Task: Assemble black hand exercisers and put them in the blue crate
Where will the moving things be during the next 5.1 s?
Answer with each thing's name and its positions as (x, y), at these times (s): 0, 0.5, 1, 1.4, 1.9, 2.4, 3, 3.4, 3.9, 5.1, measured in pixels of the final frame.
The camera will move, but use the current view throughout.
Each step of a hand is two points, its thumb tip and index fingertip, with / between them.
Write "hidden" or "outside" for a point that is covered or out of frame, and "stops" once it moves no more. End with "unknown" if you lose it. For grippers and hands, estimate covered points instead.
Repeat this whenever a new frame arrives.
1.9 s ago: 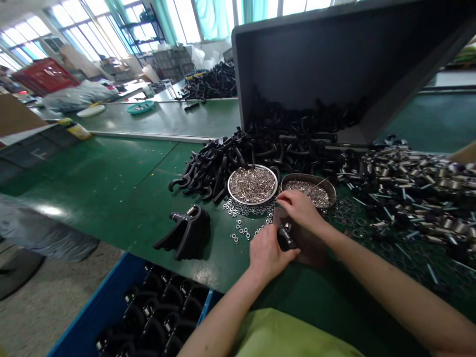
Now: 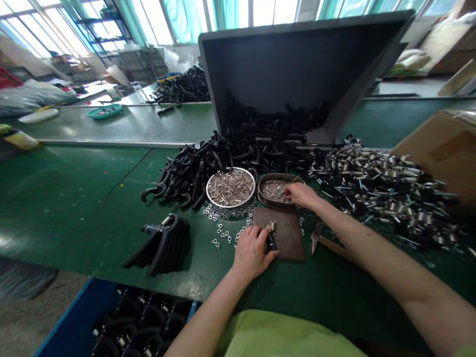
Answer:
black exerciser handle with spring: (271, 240) (258, 235) (264, 243) (271, 240) (272, 240) (271, 241) (266, 235) (284, 236) (290, 245) (283, 250)
wooden-handled hammer: (342, 252) (342, 252) (342, 252) (342, 252) (376, 270) (338, 260) (370, 270) stops
left hand: (276, 252)/(271, 227) (260, 225)/(259, 224) (254, 223)/(264, 231) (282, 253)/(274, 229) (278, 255)/(267, 235) (278, 256)/(267, 236) (278, 243)/(260, 227) (266, 223)/(264, 212) (198, 181)/(194, 179) (284, 254)/(262, 219)
right hand: (288, 197)/(286, 197) (289, 192)/(284, 191) (270, 228)/(274, 231) (276, 230)/(277, 232) (337, 250)/(344, 251) (303, 239)/(293, 233) (330, 249)/(329, 237) (283, 224)/(279, 221) (282, 228)/(278, 230) (287, 232)/(277, 238)

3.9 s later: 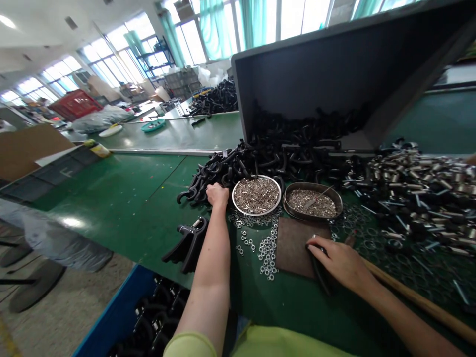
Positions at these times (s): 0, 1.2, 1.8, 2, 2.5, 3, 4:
black exerciser handle with spring: (321, 266) (314, 270) (312, 283) (315, 291) (305, 272) stops
black hooked exerciser handle: hidden (283, 249) (289, 265) (291, 266) (283, 263) (283, 263) (289, 256)
left hand: (225, 188)/(222, 187) (315, 276)/(290, 234) (315, 293)/(295, 243) (314, 292)/(301, 246) (263, 211)/(263, 207) (254, 201)/(255, 204) (294, 249)/(295, 248)
right hand: (312, 245)/(307, 246) (319, 252)/(306, 255) (300, 262)/(299, 265) (300, 260)/(300, 264) (285, 212)/(282, 214) (266, 199)/(265, 199) (293, 237)/(290, 233)

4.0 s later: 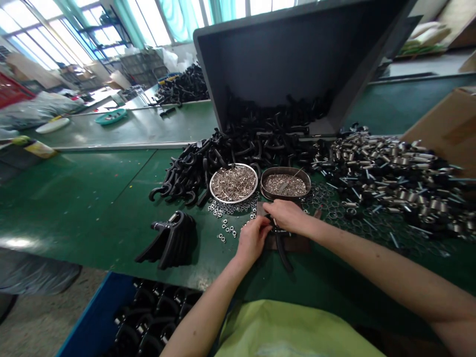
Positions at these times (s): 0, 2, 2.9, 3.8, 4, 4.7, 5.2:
black exerciser handle with spring: (281, 246) (259, 228) (260, 237) (260, 237) (260, 237) (262, 231) (264, 230)
black hooked exerciser handle: (267, 234) (276, 232) (281, 243) stops
wooden-handled hammer: hidden (322, 233) (350, 242) hidden hidden hidden (384, 259)
left hand: (270, 226)/(271, 226) (273, 238)/(274, 230) (271, 187)/(273, 186) (281, 185)/(279, 184) (277, 183)/(279, 179) (266, 225)/(266, 225) (271, 228)/(272, 226)
right hand: (269, 217)/(267, 213) (322, 228)/(316, 222) (295, 186)/(297, 189) (281, 208)/(281, 208) (277, 211)/(276, 213) (273, 214)/(273, 213) (331, 238)/(331, 231)

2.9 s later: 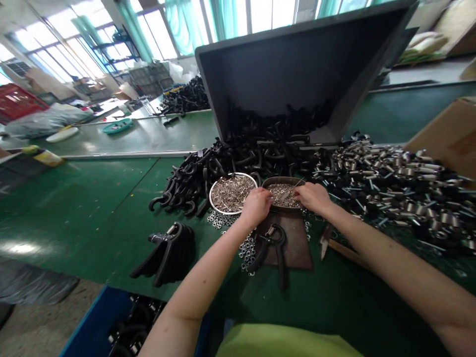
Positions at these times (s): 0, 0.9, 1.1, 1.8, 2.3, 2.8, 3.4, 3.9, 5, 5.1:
black exerciser handle with spring: (260, 252) (260, 252) (260, 252) (262, 245) (263, 244) (265, 242) (266, 240) (264, 246) hidden hidden
wooden-handled hammer: (356, 259) hidden hidden hidden (393, 279) (342, 242) (332, 256) (336, 268) (321, 268) (321, 268)
left hand: (271, 199)/(273, 197) (281, 196)/(279, 195) (277, 194)/(279, 190) (265, 239)/(265, 239) (270, 242)/(271, 240) (271, 241)/(269, 236) (270, 244)/(265, 237) (267, 256)/(262, 255) (142, 241)/(157, 253) (141, 238)/(160, 252)
right hand: (295, 197)/(298, 199) (281, 221)/(281, 221) (277, 224)/(276, 226) (273, 226)/(273, 226) (335, 253)/(335, 245) (318, 230)/(307, 218) (302, 232)/(296, 229) (304, 249)/(294, 240) (194, 253)/(197, 242) unknown

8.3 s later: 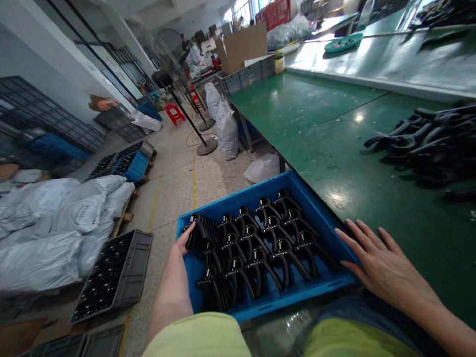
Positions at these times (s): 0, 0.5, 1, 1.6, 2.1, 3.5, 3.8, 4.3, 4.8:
right hand: (345, 258)/(335, 231) (355, 261)/(342, 232) (414, 302)/(401, 280) unknown

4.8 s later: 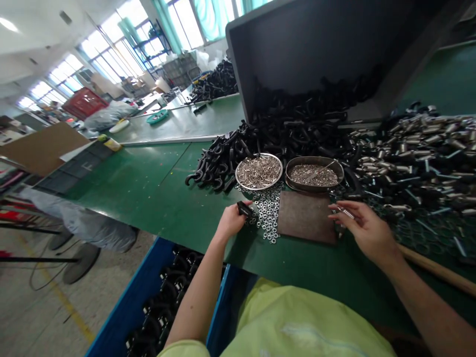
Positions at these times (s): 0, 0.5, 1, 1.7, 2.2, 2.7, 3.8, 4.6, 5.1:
black exerciser handle: (244, 210) (245, 226) (251, 219) (280, 233) (291, 247) (301, 245) (297, 234) (301, 236) (291, 236)
metal spring: (345, 213) (323, 229) (322, 226) (310, 238) (313, 234) (314, 224) (305, 218) (311, 218) (285, 211)
left hand: (245, 214)/(251, 205) (239, 226)/(248, 224) (266, 222)/(264, 219) (304, 235)/(299, 228) (303, 241)/(309, 239) (321, 239)/(313, 235) (305, 223)/(307, 234) (309, 222)/(312, 235) (286, 214)/(290, 223)
right hand: (336, 213)/(334, 206) (323, 221)/(315, 224) (315, 230)/(320, 225) (314, 232)/(314, 235) (306, 227)/(307, 228) (310, 219)/(311, 216) (339, 199)/(336, 203) (362, 201)/(357, 199) (395, 200)/(384, 194)

